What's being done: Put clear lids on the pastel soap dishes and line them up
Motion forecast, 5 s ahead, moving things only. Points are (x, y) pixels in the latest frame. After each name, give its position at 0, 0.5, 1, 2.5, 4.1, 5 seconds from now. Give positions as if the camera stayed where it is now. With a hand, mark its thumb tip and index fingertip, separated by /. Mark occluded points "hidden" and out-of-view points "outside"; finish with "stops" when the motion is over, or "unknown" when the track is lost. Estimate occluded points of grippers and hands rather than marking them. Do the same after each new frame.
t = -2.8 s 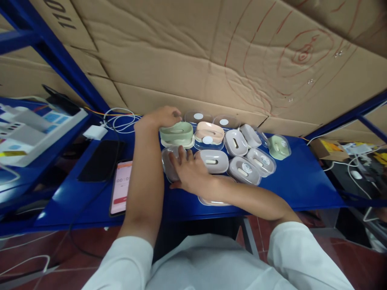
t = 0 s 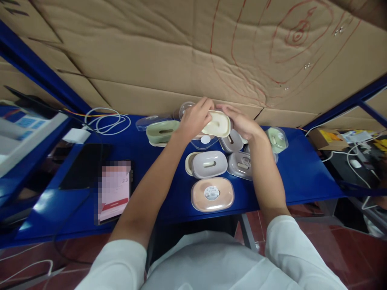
cream soap dish base: (216, 124) (222, 126) (220, 112) (224, 143) stops
peach soap dish insert: (212, 194) (212, 194) (212, 194) (210, 96) (227, 117) hidden
cream soap dish base: hidden hidden hidden (211, 113) (189, 132) (192, 145)
grey slotted soap dish insert: (241, 165) (241, 165) (241, 165) (241, 165) (243, 166) (211, 113)
clear lid with sticker: (242, 163) (242, 163) (242, 163) (242, 163) (245, 163) (214, 104)
left hand: (206, 115)/(213, 111) (211, 116)/(218, 118) (203, 111)/(211, 103) (212, 105)/(203, 78) (188, 143)/(192, 130) (206, 120)/(205, 81)
right hand: (220, 106)/(215, 108) (221, 110)/(217, 118) (207, 190)/(198, 172) (215, 102)/(210, 108) (246, 178)/(247, 156) (218, 114)/(216, 100)

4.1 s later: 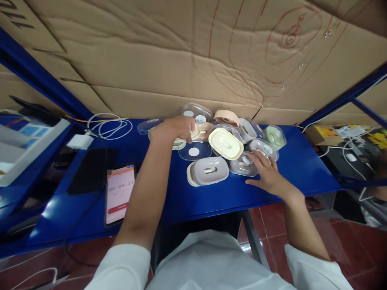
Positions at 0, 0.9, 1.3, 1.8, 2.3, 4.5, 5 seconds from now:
cream soap dish base: (190, 134) (194, 146) stops
grey slotted soap dish insert: (244, 164) (212, 114) (193, 111) (194, 99) (191, 126) (188, 148) (188, 148)
cream soap dish base: hidden hidden hidden (189, 108) (155, 86) (157, 134) (157, 134)
clear lid with sticker: (246, 161) (214, 106) (207, 106) (199, 110) (193, 113) stops
grey slotted soap dish insert: (263, 150) (263, 150) (263, 150) (263, 150) (263, 150) (186, 112) (175, 107)
clear lid with sticker: (264, 148) (264, 148) (264, 148) (264, 148) (264, 148) (213, 113) (204, 120)
left hand: (190, 144)/(193, 131) (208, 121)/(204, 84) (195, 113)/(188, 85) (201, 114)/(194, 80) (175, 90)/(150, 54) (190, 126)/(179, 88) (176, 111)/(165, 107)
right hand: (247, 176)/(247, 154) (219, 115)/(216, 101) (215, 106)/(211, 97) (209, 104)/(205, 110) (200, 114)/(200, 120) (212, 120)/(213, 104) (203, 134)/(201, 122)

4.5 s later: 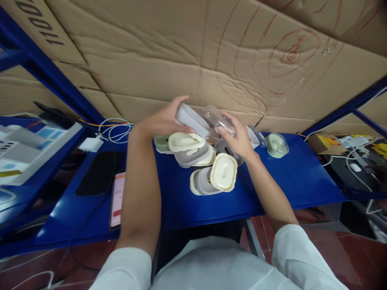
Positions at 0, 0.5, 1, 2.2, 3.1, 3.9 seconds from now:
grey slotted soap dish insert: (193, 120) (183, 114) (186, 131) (182, 132) stops
clear lid with sticker: (219, 121) (209, 127) (216, 135) stops
green soap dish insert: (277, 145) (277, 145) (277, 145) (239, 189) (192, 170) (208, 121)
clear lid with sticker: (278, 143) (278, 143) (278, 143) (240, 185) (232, 147) (232, 147)
cream soap dish base: hidden hidden hidden (234, 203) (192, 189) (188, 179)
left hand: (196, 133)/(187, 97) (183, 118)/(172, 114) (186, 136)/(177, 116) (244, 215)/(224, 178) (190, 182)/(167, 171) (192, 183)/(165, 169)
right hand: (217, 128)/(218, 113) (208, 140)/(206, 129) (211, 152)/(208, 140) (251, 207)/(252, 181) (198, 172)/(189, 150) (205, 174)/(197, 155)

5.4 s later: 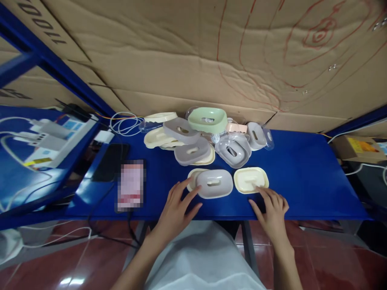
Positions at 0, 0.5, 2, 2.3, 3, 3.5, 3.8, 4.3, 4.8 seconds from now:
grey slotted soap dish insert: (215, 184) (217, 186) (191, 184) (192, 184) (200, 191) (202, 193) (211, 192) (281, 161) (281, 161)
cream soap dish base: (193, 180) (195, 180) (193, 190) hidden hidden hidden hidden hidden hidden
cream soap dish base: (251, 180) (275, 176) (264, 171) (264, 171) (264, 171) (264, 171) (264, 171) (264, 171) (209, 191)
clear lid with sticker: (235, 147) (235, 147) (228, 146) (232, 149) (203, 190) (204, 192) (214, 190) (283, 160) (283, 160)
left hand: (198, 202)/(203, 188) (202, 200)/(205, 190) (189, 203)/(190, 193) (190, 203)/(192, 192) (194, 207)/(193, 197) (197, 209)/(197, 192) (197, 209)/(195, 187) (196, 205)/(200, 197) (207, 212)/(214, 205)
right hand: (255, 199)/(257, 188) (294, 171)/(285, 172) (216, 153)/(221, 139) (234, 169)/(237, 154) (215, 208)/(206, 195) (219, 210)/(210, 199) (228, 208)/(222, 197) (284, 174)/(300, 164) (234, 198)/(223, 188)

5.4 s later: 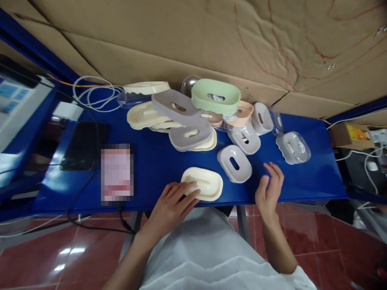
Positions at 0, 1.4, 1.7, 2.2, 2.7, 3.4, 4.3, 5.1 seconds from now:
grey slotted soap dish insert: (235, 164) (203, 174) (204, 177) (204, 177) (201, 180) (199, 189) (264, 179) (288, 170)
grey slotted soap dish insert: (246, 139) (246, 139) (246, 139) (246, 139) (246, 139) (246, 139) (246, 139) (207, 178)
clear lid with sticker: (228, 117) (228, 117) (228, 118) (243, 128) (202, 179) (201, 189) (266, 178) (290, 168)
left hand: (194, 198)/(200, 192) (193, 194)/(206, 186) (196, 194)/(203, 184) (194, 194)/(202, 183) (197, 197)/(196, 175) (190, 202)/(194, 186) (194, 193)/(198, 178) (199, 196)/(206, 188)
right hand: (259, 177)/(260, 164) (213, 194)/(204, 183) (222, 126)/(248, 89) (251, 140)/(260, 124) (216, 191)/(207, 182) (212, 202)/(201, 198) (264, 195)/(272, 182) (242, 164)/(234, 156)

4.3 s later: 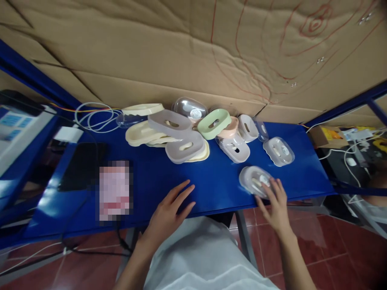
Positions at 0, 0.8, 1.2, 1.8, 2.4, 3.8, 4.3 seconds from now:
grey slotted soap dish insert: (256, 182) (276, 171) stops
grey slotted soap dish insert: (235, 148) (203, 186) (195, 187) (194, 189) (189, 189) (219, 188) (194, 190)
cream soap dish base: (204, 153) (204, 153) (204, 153) (210, 154) (228, 193) (217, 195) (194, 196)
grey slotted soap dish insert: (186, 147) (186, 147) (186, 147) (186, 147) (186, 147) (151, 160) (154, 161)
clear lid with sticker: (258, 180) (277, 169) stops
left hand: (191, 202)/(194, 186) (197, 205)/(203, 196) (185, 203)/(193, 195) (183, 205)/(191, 197) (180, 209)/(187, 199) (179, 181)/(175, 164) (189, 206)/(194, 199)
right hand: (259, 197)/(263, 183) (234, 169)/(226, 163) (232, 157)/(226, 145) (215, 156)/(216, 159) (241, 179)/(238, 173) (228, 203)/(221, 193) (211, 188)/(204, 178)

